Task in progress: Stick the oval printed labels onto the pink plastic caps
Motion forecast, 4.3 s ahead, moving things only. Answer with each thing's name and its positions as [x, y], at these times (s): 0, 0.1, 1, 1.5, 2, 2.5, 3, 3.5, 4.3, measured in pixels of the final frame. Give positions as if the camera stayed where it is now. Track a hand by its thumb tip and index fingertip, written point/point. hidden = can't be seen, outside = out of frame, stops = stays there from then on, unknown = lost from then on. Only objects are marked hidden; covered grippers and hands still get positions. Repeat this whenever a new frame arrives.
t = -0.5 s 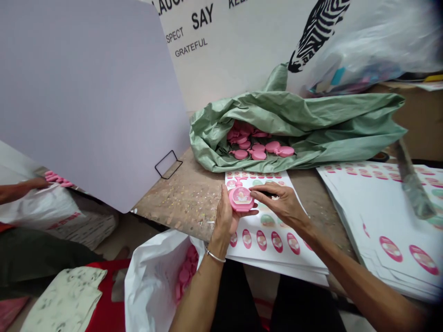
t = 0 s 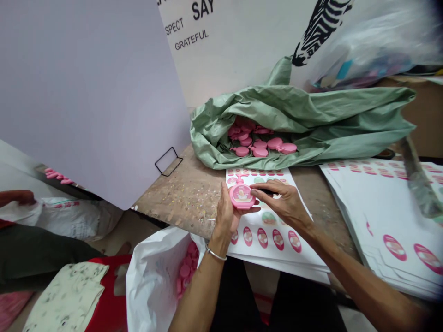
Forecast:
pink plastic bottle-shaped cap: [242, 196] [242, 197] [243, 196] [236, 215] hidden hidden hidden hidden hidden
pink plastic bottle-shaped cap: [260, 152] [260, 152] [260, 152] [259, 151] [259, 150] [227, 190] [230, 188] [235, 193] [236, 193]
small black label-picking tool: [265, 191] [265, 191] [267, 191] [264, 170] [257, 177] [251, 183] stops
pink oval printed label: [242, 194] [242, 194] [243, 193] [238, 212] hidden hidden hidden hidden hidden
left hand: [224, 182]/[245, 185] [224, 182]/[245, 185] [250, 188]/[249, 186] [247, 220]/[243, 204] [193, 224]/[195, 224] [230, 183]/[227, 180] [233, 179]/[231, 182] [238, 182]/[236, 185] [240, 185]/[237, 186]
right hand: [252, 192]/[249, 188] [252, 192]/[250, 188] [254, 190]/[252, 187] [251, 184]/[257, 164] [254, 152]/[264, 150] [240, 185]/[242, 184] [250, 179]/[250, 180] [249, 179]/[250, 182] [248, 181]/[250, 183]

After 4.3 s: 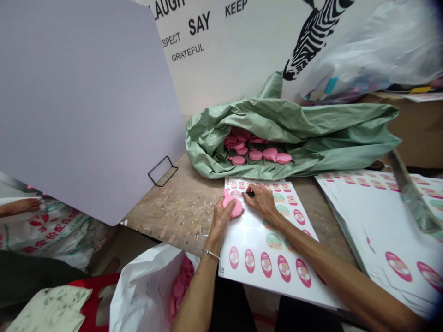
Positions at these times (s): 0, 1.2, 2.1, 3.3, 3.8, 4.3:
pink plastic bottle-shaped cap: [233, 207] [241, 219] [241, 220] [249, 238] hidden hidden
small black label-picking tool: [250, 193] [268, 213] [268, 215] [285, 179] hidden hidden
pink oval printed label: [236, 194] [246, 238] [247, 240] [266, 257] hidden hidden
left hand: [237, 198]/[234, 198] [223, 200]/[247, 205] [222, 200]/[249, 206] [259, 240]/[255, 224] unknown
right hand: [245, 193]/[247, 195] [252, 215]/[248, 209] [254, 217]/[250, 211] [266, 184]/[271, 172] [284, 157]/[292, 155] [276, 161]/[288, 156]

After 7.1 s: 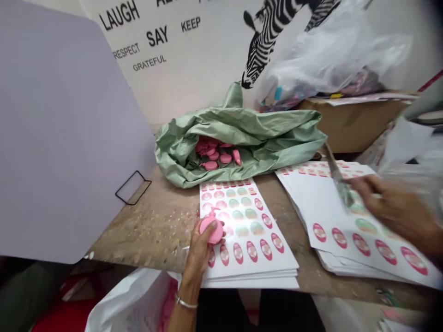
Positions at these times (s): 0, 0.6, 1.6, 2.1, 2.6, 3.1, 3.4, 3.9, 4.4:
pink plastic bottle-shaped cap: [212, 230] [208, 238] [208, 240] [214, 237] [213, 237] [212, 236] [209, 237] [170, 286] hidden
small black label-picking tool: hidden [241, 224] [244, 217] [241, 230] [239, 230] [239, 230] [235, 227] [222, 182] hidden
pink oval printed label: hidden [222, 229] [227, 220] [216, 234] [216, 233] [215, 233] [212, 235] [175, 288] hidden
left hand: [217, 221]/[214, 218] [212, 227]/[212, 226] [203, 227]/[210, 224] [201, 225]/[216, 220] [200, 225]/[214, 219] [199, 224]/[215, 218] [215, 231]/[215, 223] [183, 275]/[187, 273] [169, 257]/[174, 257]
right hand: [342, 181]/[349, 191] [235, 223]/[237, 225] [233, 217]/[238, 222] [225, 229]/[224, 225] [224, 229]/[223, 224] [223, 229]/[222, 225] [225, 227]/[227, 220] [214, 185]/[216, 180] [202, 165]/[211, 167]

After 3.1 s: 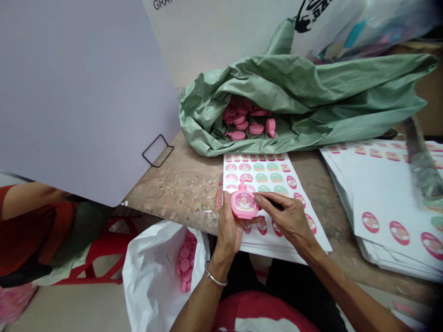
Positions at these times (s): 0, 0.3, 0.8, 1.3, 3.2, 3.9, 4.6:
pink plastic bottle-shaped cap: [244, 204] [242, 204] [200, 242] hidden hidden hidden hidden
pink plastic bottle-shaped cap: [237, 136] [237, 136] [237, 136] [234, 130] [226, 184] [233, 191] [235, 192]
small black label-picking tool: [273, 203] [268, 200] [253, 152] hidden [265, 188] [258, 189] [260, 188]
pink oval printed label: [245, 202] [242, 202] [200, 242] hidden hidden hidden hidden
pink oval printed label: hidden hidden [231, 200] [231, 200] [239, 188] [233, 190] [235, 190]
left hand: [228, 190]/[244, 187] [247, 199]/[244, 192] [209, 233]/[210, 232] [196, 216]/[199, 216] [227, 176]/[230, 176] [215, 176]/[237, 178] [217, 175]/[239, 177]
right hand: [254, 199]/[252, 196] [256, 197]/[257, 191] [244, 154]/[246, 149] [230, 132]/[240, 135] [247, 190]/[249, 189] [244, 188]/[241, 184] [245, 188]/[243, 184]

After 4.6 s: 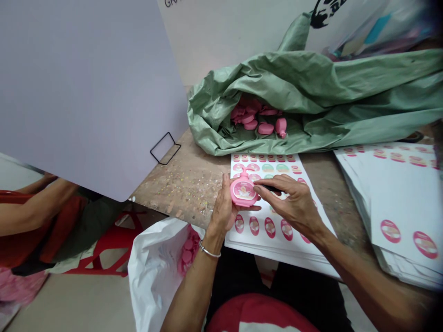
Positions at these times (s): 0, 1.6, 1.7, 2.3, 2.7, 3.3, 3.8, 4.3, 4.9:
pink plastic bottle-shaped cap: [266, 129] [283, 133] [263, 168] [244, 197] [244, 197] [245, 197] [246, 195] stops
small black label-picking tool: [271, 189] [300, 127] [289, 144] [274, 187] [272, 191] [274, 188] [278, 190] stops
pink oval printed label: [256, 189] [256, 189] [256, 189] [256, 189] [256, 189] [255, 187] [249, 190] stops
left hand: [226, 174]/[249, 177] [213, 209]/[210, 195] [250, 200]/[237, 171] [248, 186]/[246, 186] [245, 187]/[245, 187] [246, 186]/[246, 187] [228, 180]/[247, 183] stops
right hand: [256, 188]/[253, 184] [284, 131]/[284, 140] [278, 148]/[278, 163] [269, 186]/[270, 187] [265, 188]/[268, 192] [263, 188]/[272, 189] [259, 189]/[256, 185] stops

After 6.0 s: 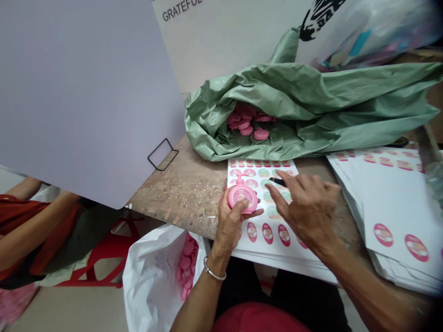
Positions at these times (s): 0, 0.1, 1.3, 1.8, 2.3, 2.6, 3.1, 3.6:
pink plastic bottle-shaped cap: [261, 135] [261, 135] [251, 138] [221, 186] [228, 198] [229, 199] [228, 201] [232, 201]
small black label-picking tool: [278, 182] [279, 176] hidden [256, 180] [249, 191] [252, 191] [252, 182] [261, 193]
left hand: [250, 198]/[244, 186] [254, 202]/[246, 186] [223, 177]/[228, 181] [228, 184]/[224, 182] [232, 190]/[232, 189] [233, 190]/[233, 189] [230, 191]/[231, 189] [218, 188]/[236, 189]
right hand: [264, 188]/[273, 172] [258, 190]/[271, 165] [251, 141]/[250, 146] [253, 180]/[253, 180] [249, 190]/[249, 192] [247, 191]/[248, 192] [240, 181]/[251, 186] [243, 193]/[240, 190]

